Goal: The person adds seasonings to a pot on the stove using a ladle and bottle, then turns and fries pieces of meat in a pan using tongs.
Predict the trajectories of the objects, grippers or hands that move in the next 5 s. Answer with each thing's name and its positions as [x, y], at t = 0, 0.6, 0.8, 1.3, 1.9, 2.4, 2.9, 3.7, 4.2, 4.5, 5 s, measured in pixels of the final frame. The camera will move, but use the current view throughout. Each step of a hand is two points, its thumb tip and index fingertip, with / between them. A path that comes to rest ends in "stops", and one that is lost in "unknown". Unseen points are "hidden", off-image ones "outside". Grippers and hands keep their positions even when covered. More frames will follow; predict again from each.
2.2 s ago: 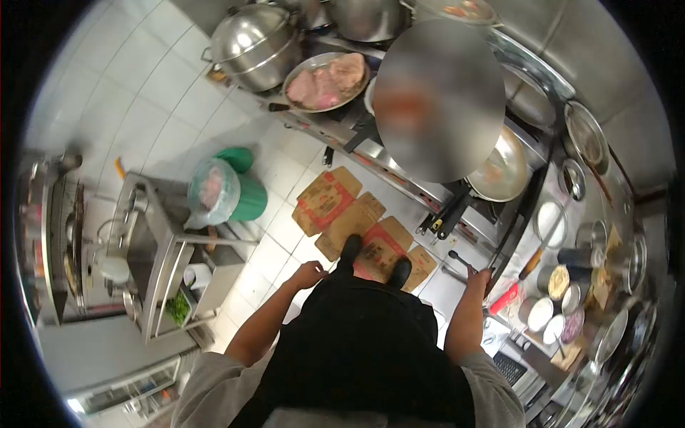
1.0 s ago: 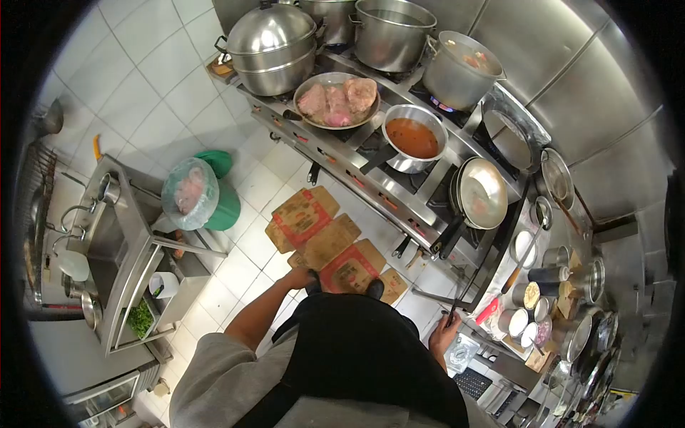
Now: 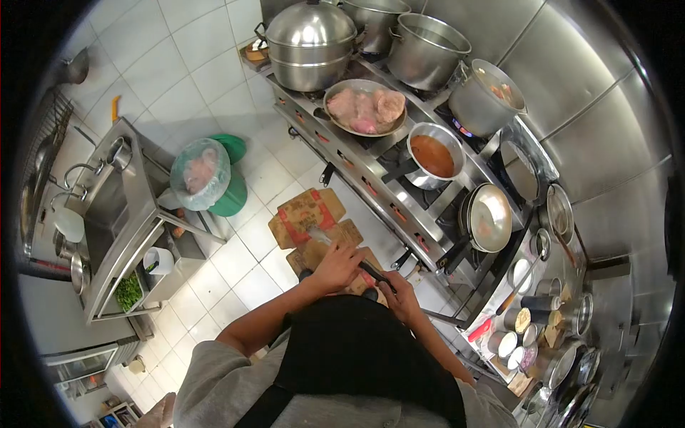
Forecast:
metal tongs with black grips: [348, 255] [322, 234] [322, 227] [382, 159] [370, 129] [368, 130] [373, 128] [370, 127] [369, 106] [369, 93] [374, 80]
long pink piece of meat: [365, 112] [365, 112] [365, 112] [365, 112] [365, 112] [365, 112] [364, 109] [363, 108] [360, 93] [355, 89] [363, 84]
left hand: [357, 272]/[364, 254] [345, 281]/[346, 264] [335, 272]/[339, 257] [318, 193]/[318, 174] [318, 123]/[307, 111] [323, 120]/[316, 111] stops
right hand: [382, 285]/[381, 276] [344, 275]/[342, 270] [335, 261]/[331, 261] [376, 182]/[392, 181] [375, 133]/[390, 132] [370, 137]/[378, 138] [370, 136]/[382, 137] [366, 136]/[381, 139] [374, 114]/[387, 122] [375, 101]/[391, 108] [378, 87]/[388, 93]

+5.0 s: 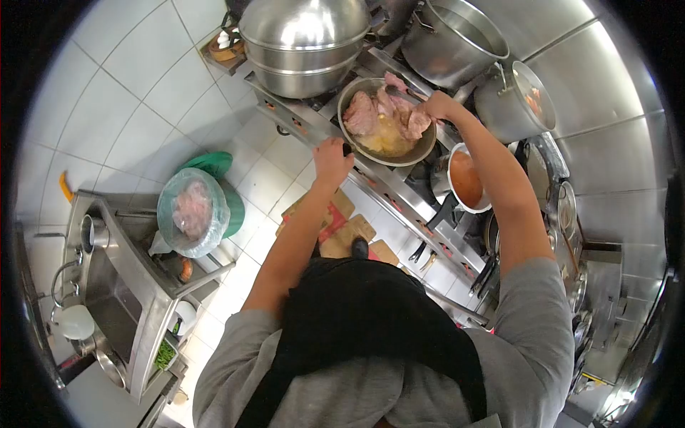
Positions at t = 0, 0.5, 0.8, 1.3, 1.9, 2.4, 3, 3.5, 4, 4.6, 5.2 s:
metal tongs with black grips: [410, 96] [409, 102] [408, 96] [370, 87] [374, 103] [413, 91] [415, 91] [435, 129] [398, 150] [399, 157] [407, 163]
long pink piece of meat: [393, 98] [391, 96] [390, 91] [367, 88] [372, 94] [391, 92] stops
right hand: [417, 108]/[428, 116] [420, 116]/[420, 118] [415, 110]/[431, 107] [379, 100]/[379, 95] [389, 113]/[394, 108] [415, 109]/[421, 104] [411, 104]/[421, 108] [442, 143]/[456, 159] [399, 162]/[414, 170] [401, 172]/[412, 176] [412, 181]/[420, 191]

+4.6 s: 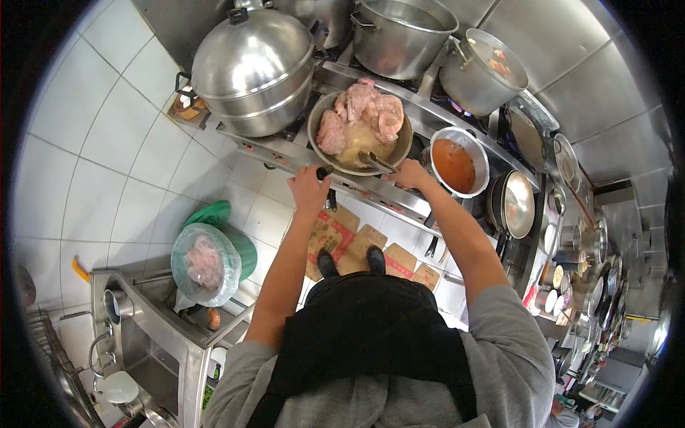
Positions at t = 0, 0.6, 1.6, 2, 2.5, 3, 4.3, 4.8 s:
metal tongs with black grips: [380, 165] [387, 169] [467, 180] [476, 170] [456, 167] [388, 159] [394, 161] [461, 170]
golden garlic clove: hidden hidden [470, 168] [457, 178] stops
right hand: [385, 179]/[398, 179] [397, 185]/[408, 192] [469, 198]/[481, 201] [477, 190]/[489, 202] [461, 182]/[460, 196] [388, 157]/[397, 173] [399, 173]/[402, 186] [462, 187]/[457, 198]

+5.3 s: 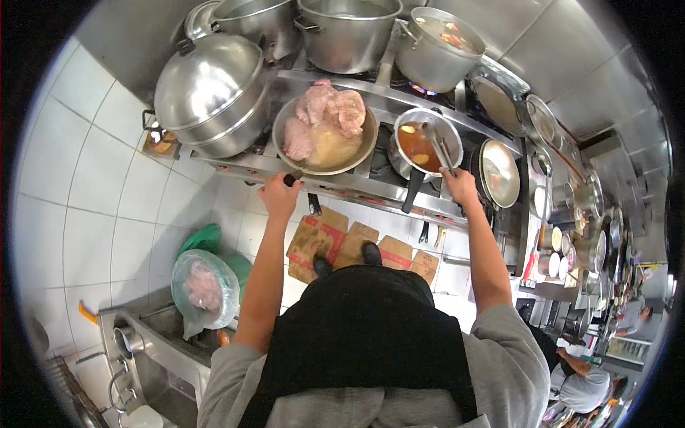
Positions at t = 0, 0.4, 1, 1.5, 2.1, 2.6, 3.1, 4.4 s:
metal tongs with black grips: [441, 150] [358, 159] [331, 141] [338, 156] [351, 154] [332, 165] [340, 166] [360, 160]
right hand: [442, 168]/[451, 177] [368, 174]/[384, 182] [328, 148]/[332, 139] [345, 169]/[359, 166] [357, 163]/[375, 163] [346, 170]/[363, 175] [350, 176]/[359, 173] [362, 164]/[371, 175]

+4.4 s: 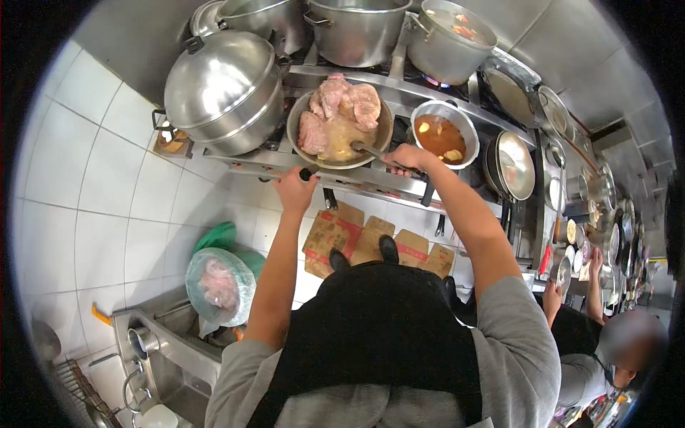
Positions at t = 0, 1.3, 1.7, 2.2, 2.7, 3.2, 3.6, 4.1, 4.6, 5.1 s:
metal tongs with black grips: [378, 154] [366, 156] [388, 147] [450, 158] [440, 150] [343, 159] [337, 160] [378, 147] [358, 149] [370, 153]
right hand: [381, 158]/[390, 169] [379, 171]/[390, 174] [398, 163]/[402, 174] [452, 178]/[464, 180] [443, 169]/[443, 177] [363, 168]/[372, 163] [356, 168]/[360, 166] [382, 147]/[392, 159] [352, 141]/[358, 156] [367, 149]/[374, 161]

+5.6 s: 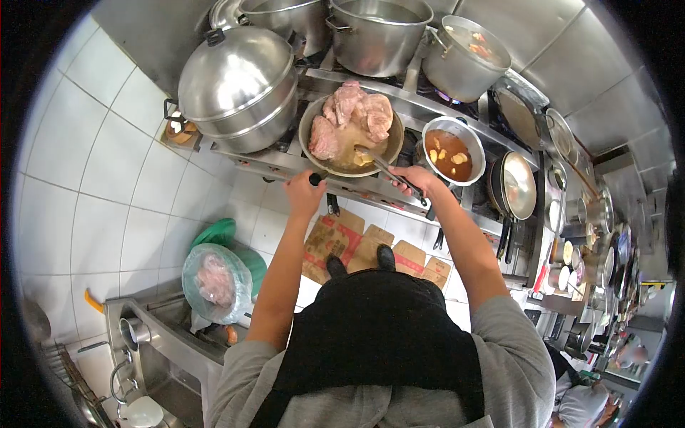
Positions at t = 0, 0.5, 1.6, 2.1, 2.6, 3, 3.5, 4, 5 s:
metal tongs with black grips: [385, 167] [439, 152] [392, 170] [371, 151] [363, 147] [360, 138] [372, 157] [382, 156] [460, 161]
right hand: [389, 168]/[392, 180] [451, 161]/[444, 170] [403, 183]/[409, 197] [362, 150]/[372, 168] [358, 149]/[363, 160] [356, 142]/[358, 148] [374, 158]/[382, 170] [390, 172]/[396, 180] [462, 169]/[464, 186]

